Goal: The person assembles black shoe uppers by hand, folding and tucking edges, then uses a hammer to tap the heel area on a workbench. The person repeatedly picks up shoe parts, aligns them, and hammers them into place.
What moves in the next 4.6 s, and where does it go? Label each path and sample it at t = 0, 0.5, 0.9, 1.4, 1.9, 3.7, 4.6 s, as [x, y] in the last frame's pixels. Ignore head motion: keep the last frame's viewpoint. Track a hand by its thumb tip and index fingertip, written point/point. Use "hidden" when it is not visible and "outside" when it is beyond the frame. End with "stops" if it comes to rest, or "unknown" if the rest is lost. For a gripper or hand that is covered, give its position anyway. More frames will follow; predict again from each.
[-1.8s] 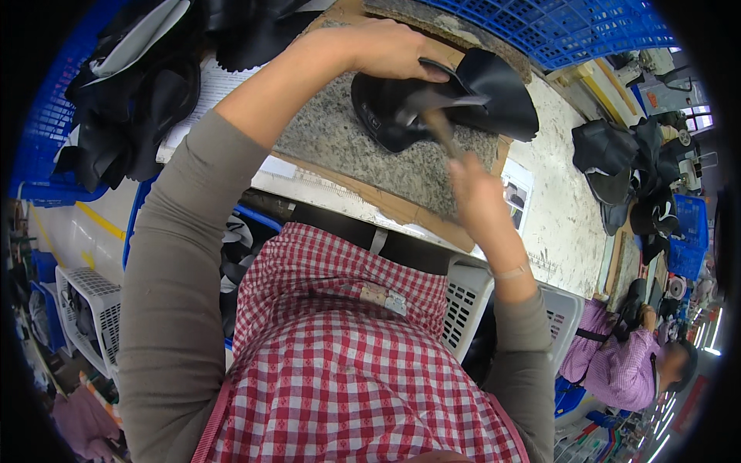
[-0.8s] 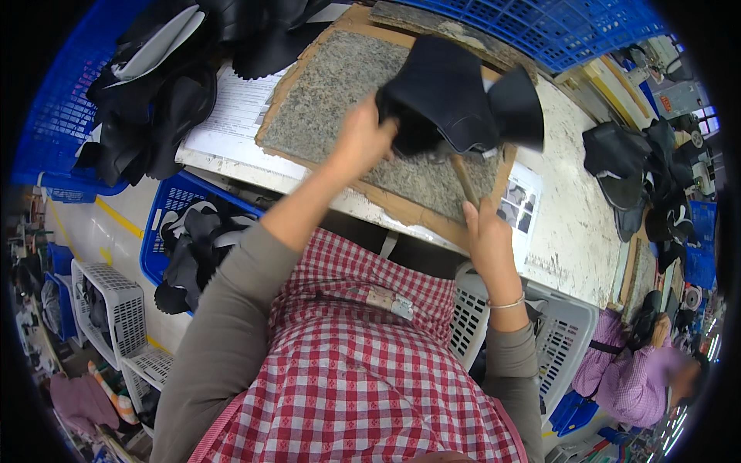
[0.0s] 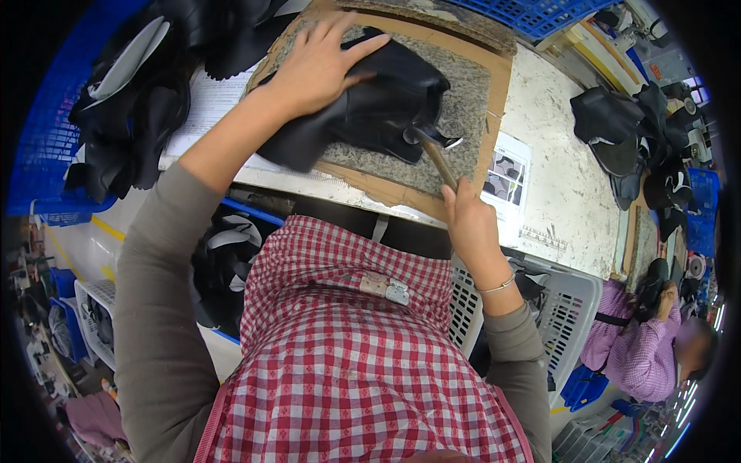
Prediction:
cobbler's hammer with wooden handle: [437, 157] [438, 139] [436, 128] [410, 146] [398, 143] [444, 159] [463, 135]
black leather shoe upper: [365, 104] [372, 110] [367, 108] [359, 107] [153, 280] hidden hidden
black leather shoe upper: [237, 28] [237, 28] [237, 28] [237, 28] [237, 28] [448, 104] [445, 103]
left hand: [368, 73]/[398, 32] [362, 129]/[375, 78] [363, 118]/[362, 71] [341, 131]/[346, 77] [153, 280]/[139, 276] [432, 83]/[443, 73] [415, 86]/[437, 68]
right hand: [443, 189]/[459, 184] [449, 174]/[465, 176] [453, 163]/[470, 167] [421, 174]/[436, 179] [408, 183]/[416, 197] [450, 195]/[465, 198] [465, 175]/[477, 173]

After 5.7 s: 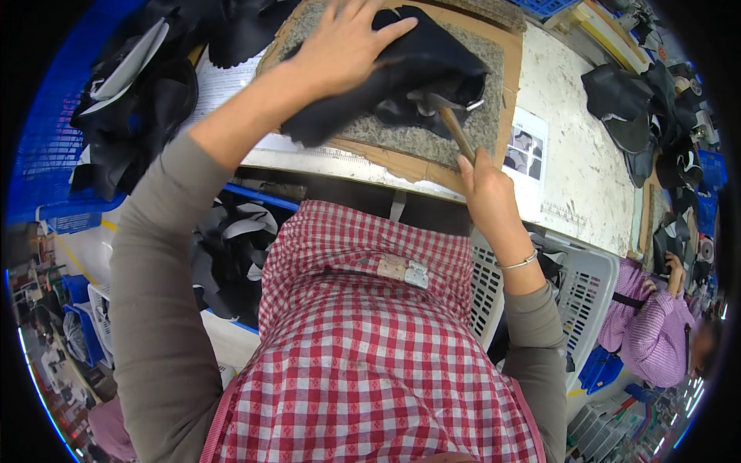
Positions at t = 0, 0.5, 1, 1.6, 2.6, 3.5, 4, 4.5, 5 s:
cobbler's hammer with wooden handle: [452, 124] [504, 97] [485, 114] [446, 126] [436, 149] [445, 158] [452, 105] [441, 123] [469, 124]
black leather shoe upper: [394, 79] [401, 88] [410, 86] [387, 75] hidden hidden hidden hidden hidden
black leather shoe upper: [243, 25] [243, 25] [243, 25] [243, 25] [249, 12] [392, 67] [396, 90] [400, 82] [376, 87]
left hand: [400, 52]/[433, 18] [400, 77]/[413, 39] [401, 81]/[411, 42] [371, 99]/[385, 44] [233, 15]/[216, 2] [367, 64]/[408, 28] [388, 95]/[386, 41] [387, 108]/[377, 44] [414, 25]/[419, 21]
right hand: [459, 162]/[475, 154] [496, 144]/[507, 145] [494, 144]/[509, 151] [459, 159]/[470, 150] [439, 185]/[451, 201] [452, 200]/[465, 204] [469, 141]/[486, 145] [457, 153]/[468, 148] [476, 178]/[487, 181]

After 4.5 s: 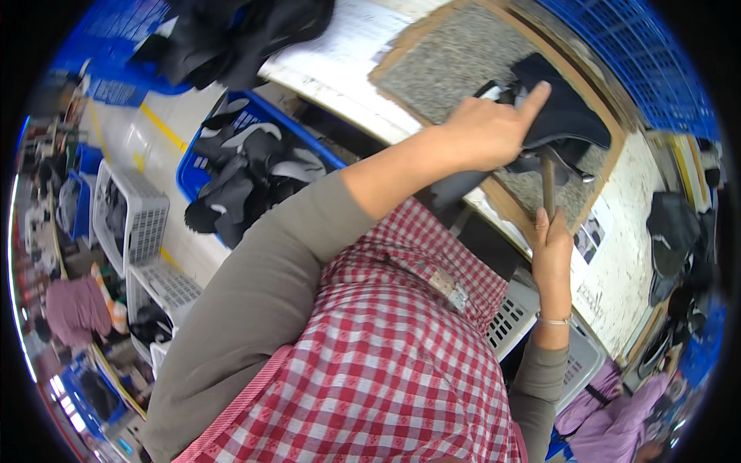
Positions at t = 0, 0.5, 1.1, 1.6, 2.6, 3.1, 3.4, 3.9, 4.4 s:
cobbler's hammer with wooden handle: [548, 177] [579, 197] [540, 202] [552, 204] [486, 63] [455, 65] [449, 69] [446, 52] [450, 57]
black leather shoe upper: [538, 125] [529, 121] [577, 166] [573, 191] hidden hidden hidden hidden hidden
left hand: [516, 140]/[538, 82] [593, 98]/[594, 95] [547, 151]/[587, 148] [582, 158]/[594, 152] [281, 132]/[283, 124] [345, 88]/[346, 86] [337, 92]/[337, 90] [255, 145]/[261, 137] [260, 200]/[261, 193]
right hand: [551, 211]/[557, 210] [565, 245]/[566, 250] [532, 233]/[544, 234] [545, 239]/[555, 240] [507, 93]/[515, 78] [481, 104]/[491, 81] [481, 105]/[493, 80] [471, 91]/[482, 75] [475, 83]/[479, 75]

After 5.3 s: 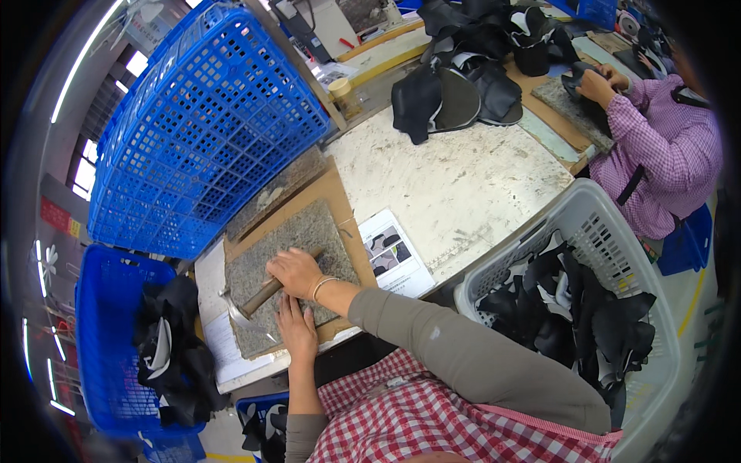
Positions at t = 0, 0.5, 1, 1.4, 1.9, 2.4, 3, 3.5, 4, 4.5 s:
cobbler's hammer with wooden handle: [255, 301] [272, 288] [268, 294] [256, 247] [281, 203] [274, 204] [273, 240] [294, 198] [287, 196] [284, 198]
left hand: [308, 311]/[290, 296] [286, 348]/[267, 336] unknown
right hand: [270, 281]/[272, 271] [268, 274]/[275, 267] [264, 282]/[276, 271] [272, 256]/[287, 255] [284, 234]/[290, 243] [283, 234]/[290, 237] [277, 249]/[286, 248] [288, 230]/[294, 236] [287, 232]/[292, 234] [285, 232]/[291, 230]

